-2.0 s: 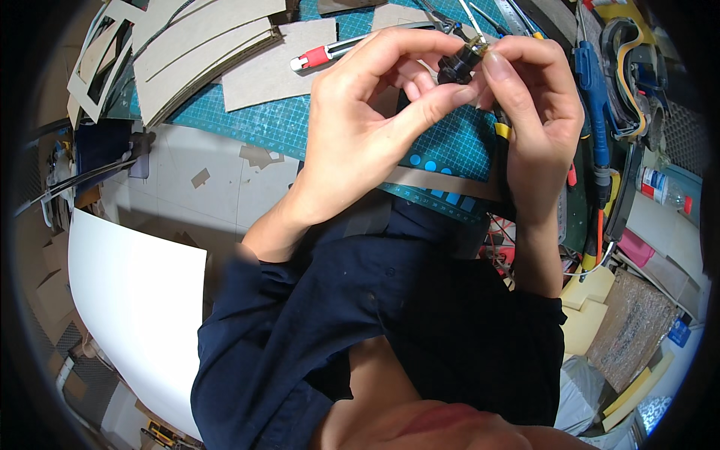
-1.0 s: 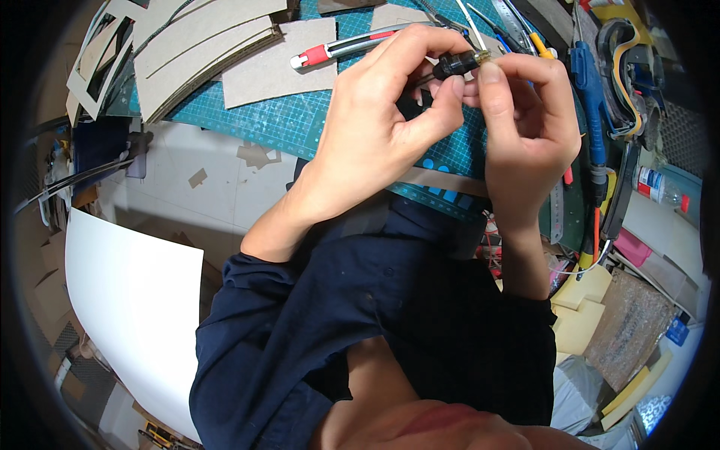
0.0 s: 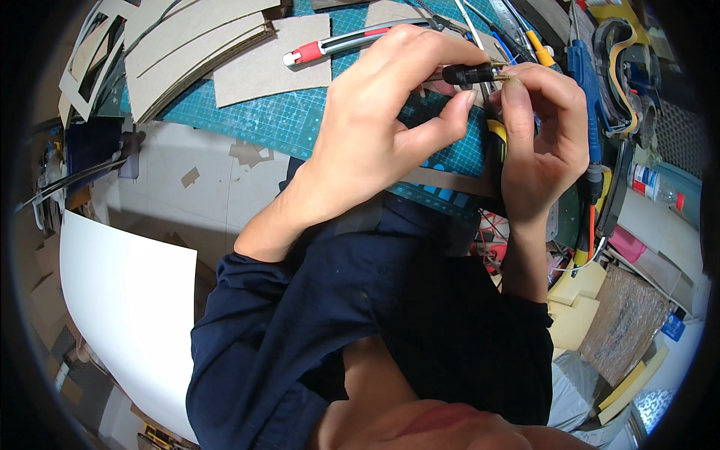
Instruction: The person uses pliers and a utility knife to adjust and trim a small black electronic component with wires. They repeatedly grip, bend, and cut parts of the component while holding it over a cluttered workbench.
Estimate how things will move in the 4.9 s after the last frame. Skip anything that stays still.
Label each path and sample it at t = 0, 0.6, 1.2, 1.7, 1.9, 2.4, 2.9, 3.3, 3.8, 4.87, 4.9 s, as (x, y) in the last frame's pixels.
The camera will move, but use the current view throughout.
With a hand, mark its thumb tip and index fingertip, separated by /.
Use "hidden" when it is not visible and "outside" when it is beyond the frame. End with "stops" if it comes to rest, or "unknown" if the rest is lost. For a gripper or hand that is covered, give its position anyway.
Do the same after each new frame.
black electronic component with metal shaft and brass pins: (459, 75) (461, 78) (461, 80) (461, 83) (458, 83) (459, 81) (439, 98) (437, 104) (443, 103) (436, 91) (434, 92)
yellow and black needle-nose pliers: (497, 128) (497, 128) (497, 128) (497, 128) (497, 128) (497, 128) (497, 128) (532, 159) (516, 173) (503, 128) (507, 128)
left hand: (469, 98)/(478, 58) (464, 99)/(478, 62) (467, 103)/(478, 60) (465, 99)/(482, 63) (465, 99)/(482, 63) (462, 101)/(476, 63) (442, 118)/(450, 79) (435, 122)/(442, 84) (451, 127)/(446, 82) (435, 110)/(437, 69) (435, 110)/(437, 69)
right hand: (503, 81)/(513, 74) (522, 92)/(529, 70) (497, 89)/(519, 74) (496, 93)/(516, 84) (494, 91)/(515, 86) (545, 98)/(549, 81) (496, 179)/(536, 139) (505, 187)/(523, 179) (495, 187)/(503, 175) (518, 137)/(540, 130) (525, 131)/(546, 121)

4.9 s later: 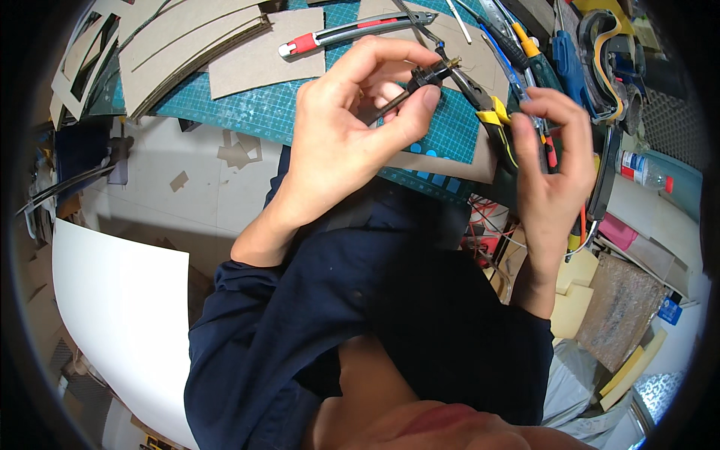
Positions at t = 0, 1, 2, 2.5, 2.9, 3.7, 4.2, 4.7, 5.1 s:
black electronic component with metal shaft and brass pins: (423, 80) (425, 75) (428, 75) (430, 75) (431, 77) (429, 77) (435, 88) (432, 93) (434, 95)
left hand: (424, 97)/(425, 58) (426, 87)/(429, 58) (429, 86)/(435, 62) (432, 88)/(436, 61) (427, 86)/(436, 57) (431, 100)/(429, 58) (429, 112)/(432, 66) (435, 116)/(437, 64) (437, 119)/(442, 72)
right hand: (512, 116)/(532, 105) (469, 75)/(478, 69) (476, 64)/(476, 52) (476, 69)/(486, 61) (484, 81)/(492, 72) (468, 89)/(482, 84) (471, 93)/(485, 91) (473, 100)/(485, 96) (492, 125)/(524, 101)

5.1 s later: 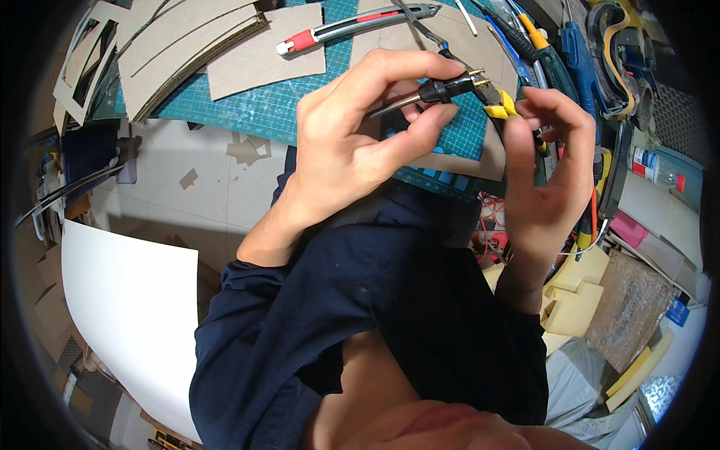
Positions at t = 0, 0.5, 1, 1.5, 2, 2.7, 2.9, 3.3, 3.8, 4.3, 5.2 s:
black electronic component with metal shaft and brass pins: (439, 90) (440, 91) (443, 93) (443, 96) (444, 95) (444, 97) (443, 97) (440, 97) (438, 95) (458, 74) (444, 81)
yellow and black needle-nose pliers: (501, 108) (513, 109) (526, 170) (520, 166) (519, 165) (520, 150) (518, 150) (519, 156) stops
left hand: (443, 115)/(447, 66) (435, 110)/(446, 67) (442, 115)/(449, 69) (432, 117)/(445, 72) (439, 120)/(450, 71) (436, 115)/(447, 70) (436, 118)/(444, 70) (443, 119)/(449, 74) (444, 109)/(453, 77) (436, 106)/(449, 77) (431, 90)/(442, 59)
right hand: (500, 120)/(533, 95) (510, 132)/(536, 123) (502, 176)/(514, 158) (495, 175)/(509, 158) (491, 174)/(508, 157) (491, 159)/(507, 145) (490, 159)/(507, 146) (492, 166)/(506, 148) (494, 169)/(511, 150) (496, 172)/(514, 156) (490, 172)/(512, 161)

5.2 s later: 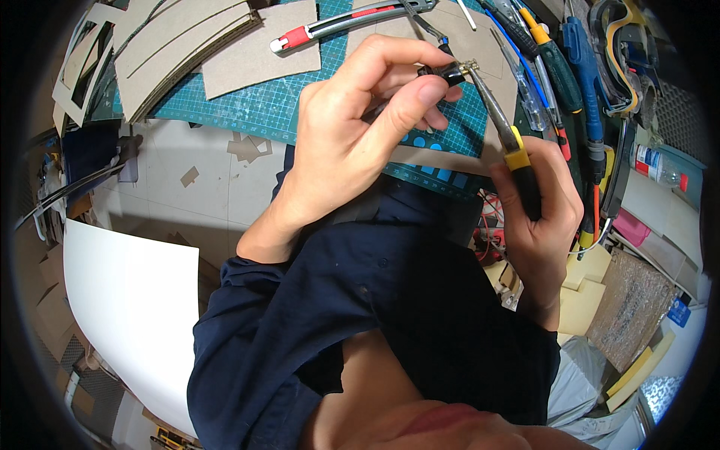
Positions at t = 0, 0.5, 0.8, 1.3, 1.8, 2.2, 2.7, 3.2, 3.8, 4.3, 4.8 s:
black electronic component with metal shaft and brass pins: (441, 77) (431, 86) (441, 91) (430, 84) (429, 89) (431, 89) (435, 89) (431, 81) (428, 81) (424, 81) (431, 86)
yellow and black needle-nose pliers: (518, 157) (516, 155) (529, 154) (515, 113) (466, 57) stops
left hand: (428, 86)/(440, 54) (449, 112)/(434, 64) (448, 110)/(442, 60) (442, 106)/(433, 57) (444, 103)/(437, 65) (444, 106)/(441, 68) (439, 108)/(440, 65) (448, 109)/(432, 61) (439, 101)/(433, 58) (438, 106)/(431, 59) (444, 113)/(438, 60)
right hand: (490, 170)/(513, 158) (490, 166)/(511, 151) (509, 164)/(521, 150) (503, 135)/(533, 136) (477, 78)/(480, 82) (465, 81)/(469, 81) (480, 82)/(476, 83) (477, 90)/(480, 84) (470, 88)/(484, 79) (469, 90)/(474, 79) (474, 94)/(480, 80)

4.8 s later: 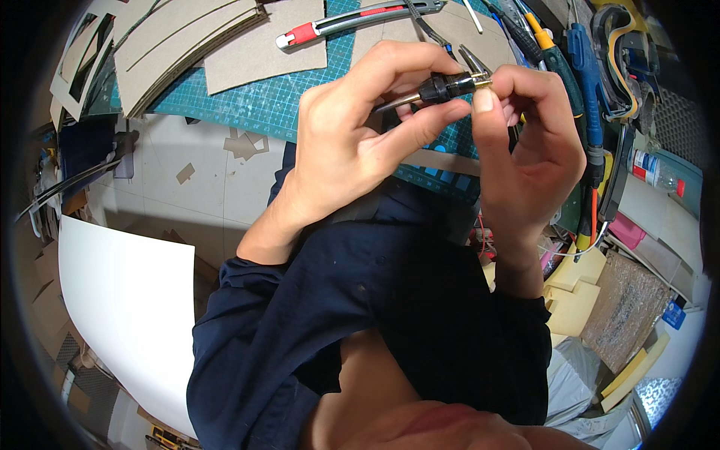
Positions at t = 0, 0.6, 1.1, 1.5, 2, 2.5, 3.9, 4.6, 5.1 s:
black electronic component with metal shaft and brass pins: (439, 88) (444, 97) (446, 100) (446, 100) (449, 103) (449, 104) (451, 110) (449, 109) (444, 104)
left hand: (451, 115)/(447, 63) (455, 125)/(459, 73) (449, 127)/(456, 77) (453, 127)/(459, 76) (464, 128)/(458, 78) (466, 135)/(462, 86) (470, 124)/(461, 90) (459, 131)/(451, 103) (462, 120)/(445, 97)
right hand: (481, 97)/(488, 84) (485, 106)/(499, 102) (480, 117)/(507, 106) (494, 111)/(517, 87) (487, 114)/(504, 111) (495, 111)/(512, 108) (479, 127)/(496, 118) (475, 135)/(488, 112) (466, 127)/(468, 110)

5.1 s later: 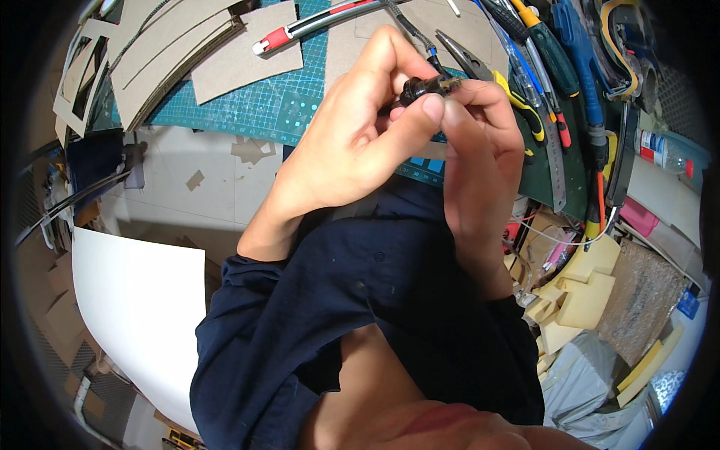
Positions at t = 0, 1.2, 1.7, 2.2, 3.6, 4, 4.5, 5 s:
black electronic component with metal shaft and brass pins: (419, 90) (422, 80) (431, 81) (446, 85) (438, 87) (435, 91) (437, 92) (437, 86)
left hand: (438, 104)/(421, 83) (432, 91)/(425, 69) (438, 101)/(429, 54) (441, 99)/(447, 58) (455, 103)/(448, 74) (446, 102)/(441, 78) (457, 104)/(447, 82) (450, 97)/(443, 76)
right hand: (444, 111)/(445, 94) (434, 106)/(446, 98) (448, 100)/(460, 91) (449, 87)/(467, 83) (497, 91)/(487, 70) (492, 93)/(486, 75) (479, 92)/(465, 75) (502, 95)/(501, 58)

